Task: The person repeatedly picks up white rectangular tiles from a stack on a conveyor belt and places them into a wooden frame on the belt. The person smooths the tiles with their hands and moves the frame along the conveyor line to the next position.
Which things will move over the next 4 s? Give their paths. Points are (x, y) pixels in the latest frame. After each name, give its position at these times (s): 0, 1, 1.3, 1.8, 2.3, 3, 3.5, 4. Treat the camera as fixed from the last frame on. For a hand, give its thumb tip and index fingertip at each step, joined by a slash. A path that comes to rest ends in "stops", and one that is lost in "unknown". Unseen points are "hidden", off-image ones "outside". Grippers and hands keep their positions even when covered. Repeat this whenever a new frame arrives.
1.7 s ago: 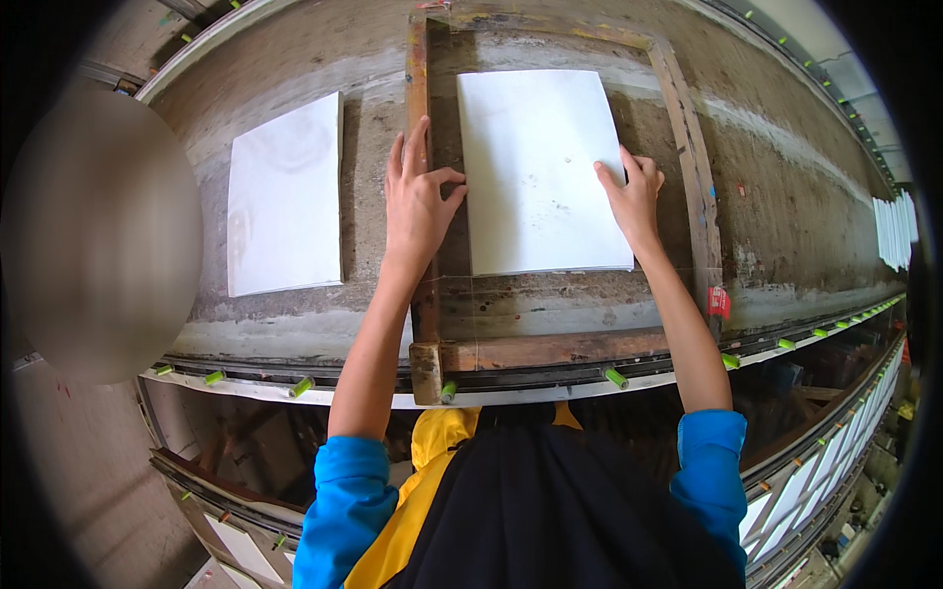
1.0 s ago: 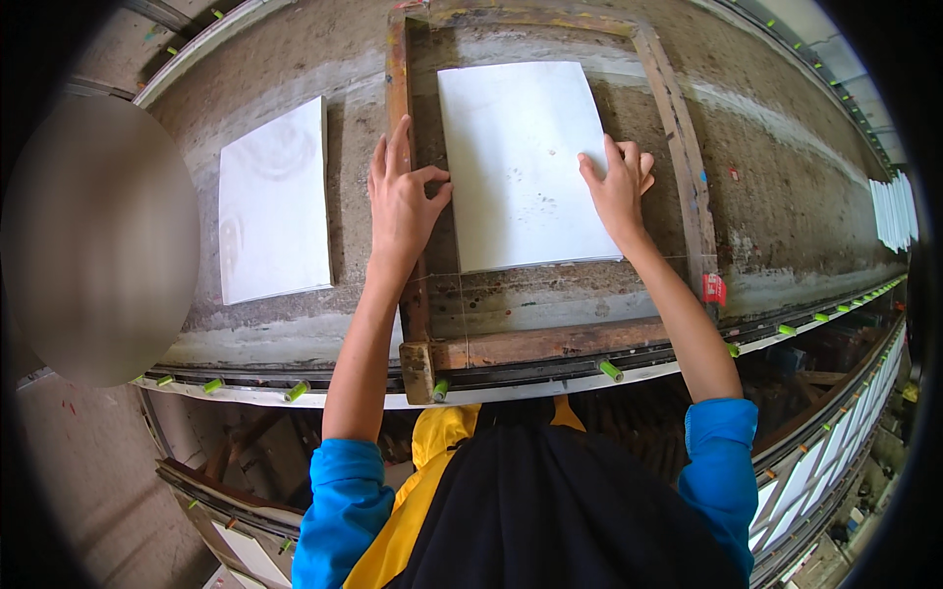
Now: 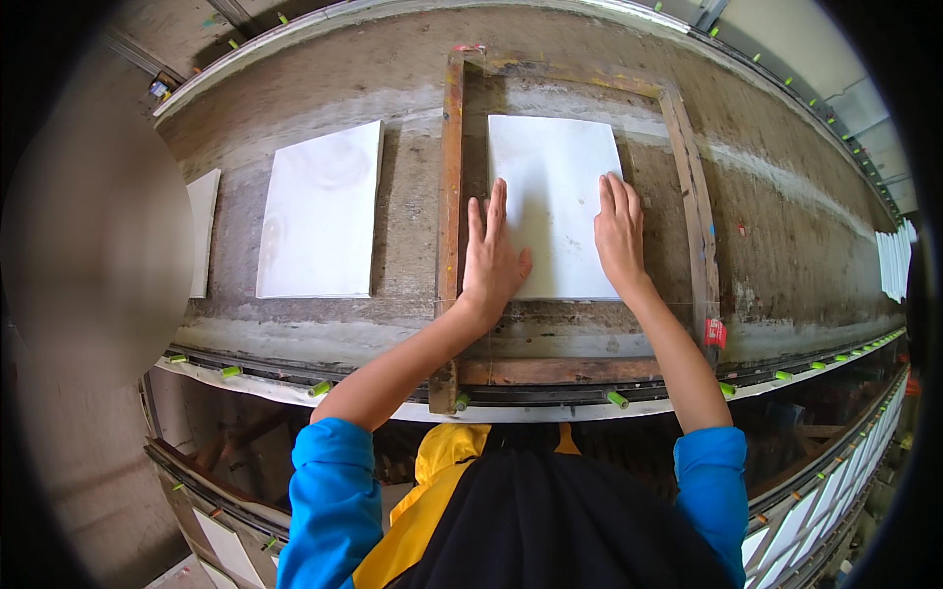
left hand: (519, 247)/(491, 219) (538, 157)/(510, 119) (545, 162)/(502, 120) (573, 279)/(568, 226) (554, 215)/(522, 167) (546, 174)/(504, 129) (516, 293)/(503, 227) (495, 297)/(495, 208)
right hand: (603, 212)/(607, 179) (562, 154)/(560, 129) (587, 153)/(592, 130) (579, 248)/(594, 212) (576, 224)/(591, 187) (587, 167)/(598, 138) (611, 282)/(632, 223) (617, 297)/(636, 220)

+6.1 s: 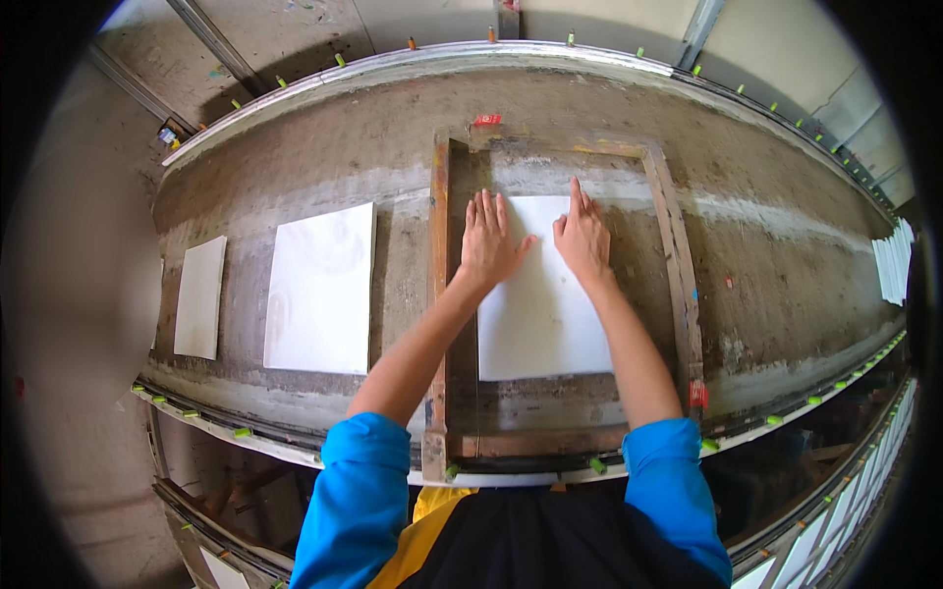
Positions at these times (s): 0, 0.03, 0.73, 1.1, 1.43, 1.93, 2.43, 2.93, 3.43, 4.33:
wooden frame with red tag: (560, 289) (560, 289) (569, 286) (601, 227) (695, 242) (730, 273) (730, 285) (731, 295) (735, 292) (724, 291)
left hand: (528, 236)/(498, 196) (526, 234)/(498, 195) (454, 276)/(421, 244) (457, 214)/(413, 178) (584, 213)/(532, 172) (667, 265)/(631, 230) (661, 273)/(624, 246) (656, 273)/(629, 247) (654, 270)/(627, 244) (713, 283)/(711, 236)
right hand: (567, 217)/(580, 180) (568, 216)/(579, 180) (671, 273)/(695, 258) (720, 204)/(747, 182) (775, 224)/(792, 199) (780, 257)/(787, 245) (776, 279)/(785, 265) (776, 279)/(785, 267) (776, 278)/(785, 267) (787, 291)/(798, 279)

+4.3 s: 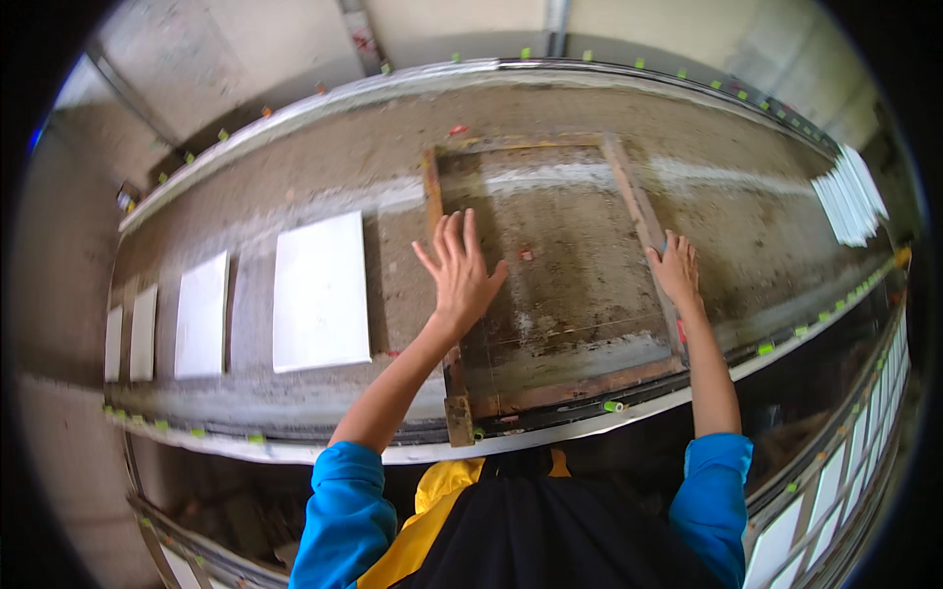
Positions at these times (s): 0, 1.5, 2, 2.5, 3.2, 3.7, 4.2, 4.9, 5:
wooden frame with red tag: (545, 268) (672, 238) stops
left hand: (501, 262)/(469, 214) (684, 384)/(679, 383) (739, 375)/(735, 374) (771, 348)/(767, 347) (856, 324)/(857, 323) (894, 256)/(895, 255) (874, 199)/(868, 192) (874, 199)/(870, 195) (877, 201)/(874, 197)
right hand: (651, 250)/(670, 232) (679, 439)/(675, 441) (738, 406)/(734, 409) (776, 383)/(773, 384) (842, 342)/(840, 340) (891, 261)/(889, 257) (877, 200)/(873, 194) stops

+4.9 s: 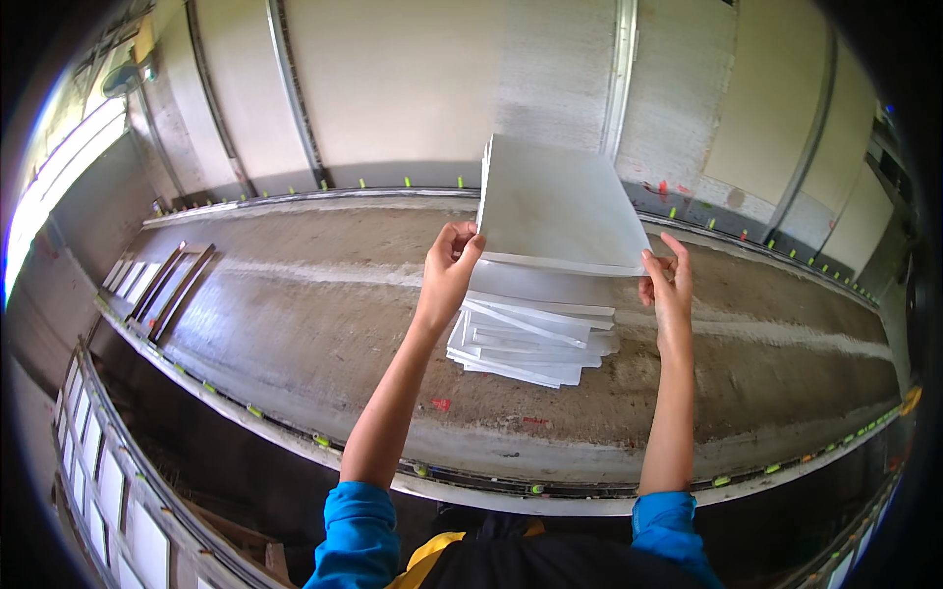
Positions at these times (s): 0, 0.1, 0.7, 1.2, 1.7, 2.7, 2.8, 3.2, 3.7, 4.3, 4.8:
white rectangular tile with faint stain: (560, 203) (558, 190) (559, 204) (473, 147) (175, 367) (134, 383) (131, 374) (129, 343) (127, 322) (168, 276) (174, 287)
left hand: (479, 235)/(479, 234) (476, 233)/(476, 230) (473, 217)/(477, 227) (396, 290)/(381, 257) (215, 474)/(173, 441) (135, 427)/(131, 423) (128, 412)/(131, 411) (120, 374)/(126, 376) (117, 351)/(122, 361) (136, 302)/(138, 303) (156, 294)/(159, 289)
right hand: (644, 250)/(659, 237) (646, 242)/(655, 225) (538, 256)/(554, 213) (480, 290)/(478, 221) (252, 421)/(209, 351) (152, 371)/(160, 358) (149, 364)/(156, 350) (140, 331)/(147, 326) (134, 316)/(140, 311) (165, 275)/(176, 269) (168, 288)/(182, 280)

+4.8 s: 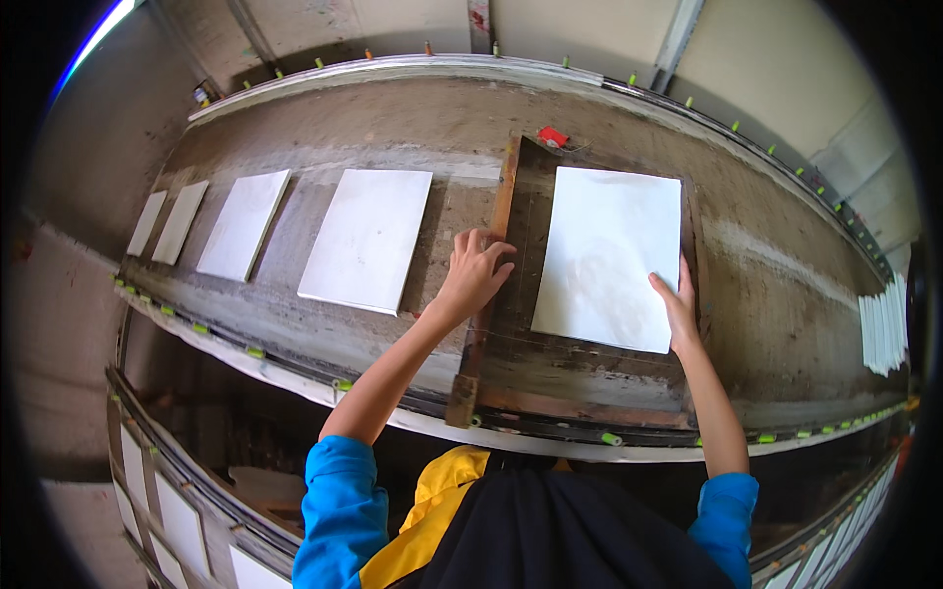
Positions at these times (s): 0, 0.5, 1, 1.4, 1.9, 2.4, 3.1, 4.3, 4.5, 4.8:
white rectangular tile with faint stain: (610, 256) (592, 277) (587, 276) (584, 275) stops
left hand: (509, 268)/(508, 252) (528, 256)/(525, 244) (523, 261)/(520, 246) (523, 265)/(522, 248) (520, 266)/(523, 249) (519, 264)/(522, 248) (543, 277)/(525, 248) (590, 234)/(592, 206) (579, 271)/(573, 234) (571, 260)/(571, 227)
right hand: (652, 275)/(671, 252) (633, 292)/(655, 274) unknown

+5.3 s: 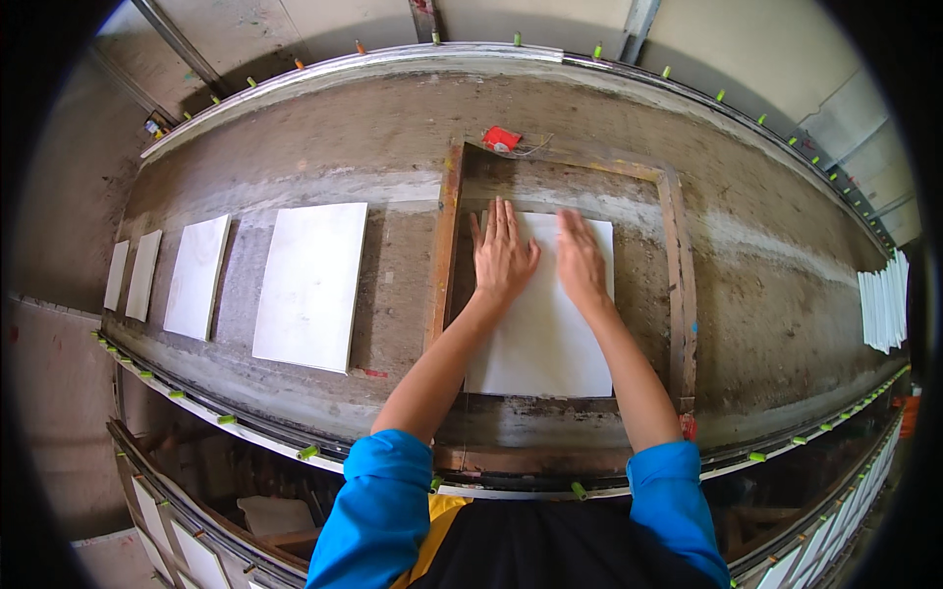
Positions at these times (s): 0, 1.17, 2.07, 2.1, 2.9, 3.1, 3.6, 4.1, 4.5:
wooden frame with red tag: (560, 303) (560, 303) (560, 303) (560, 303) (560, 303) (560, 303) (560, 303) (572, 297) (639, 260)
left hand: (532, 239)/(506, 201) (519, 387)/(508, 305) (530, 264)/(490, 220) (530, 262)/(489, 218) (538, 328)/(515, 281) (537, 330)/(520, 285) (455, 304)/(417, 262) (463, 295)/(433, 260) (508, 245)/(465, 188)
right hand: (562, 236)/(568, 211) (569, 378)/(601, 318) (592, 258)/(605, 224) (592, 253)/(606, 219) (572, 325)/(582, 295) (571, 323)/(582, 295) (675, 324)/(714, 296) (669, 315)/(698, 300) (754, 277)/(781, 263)

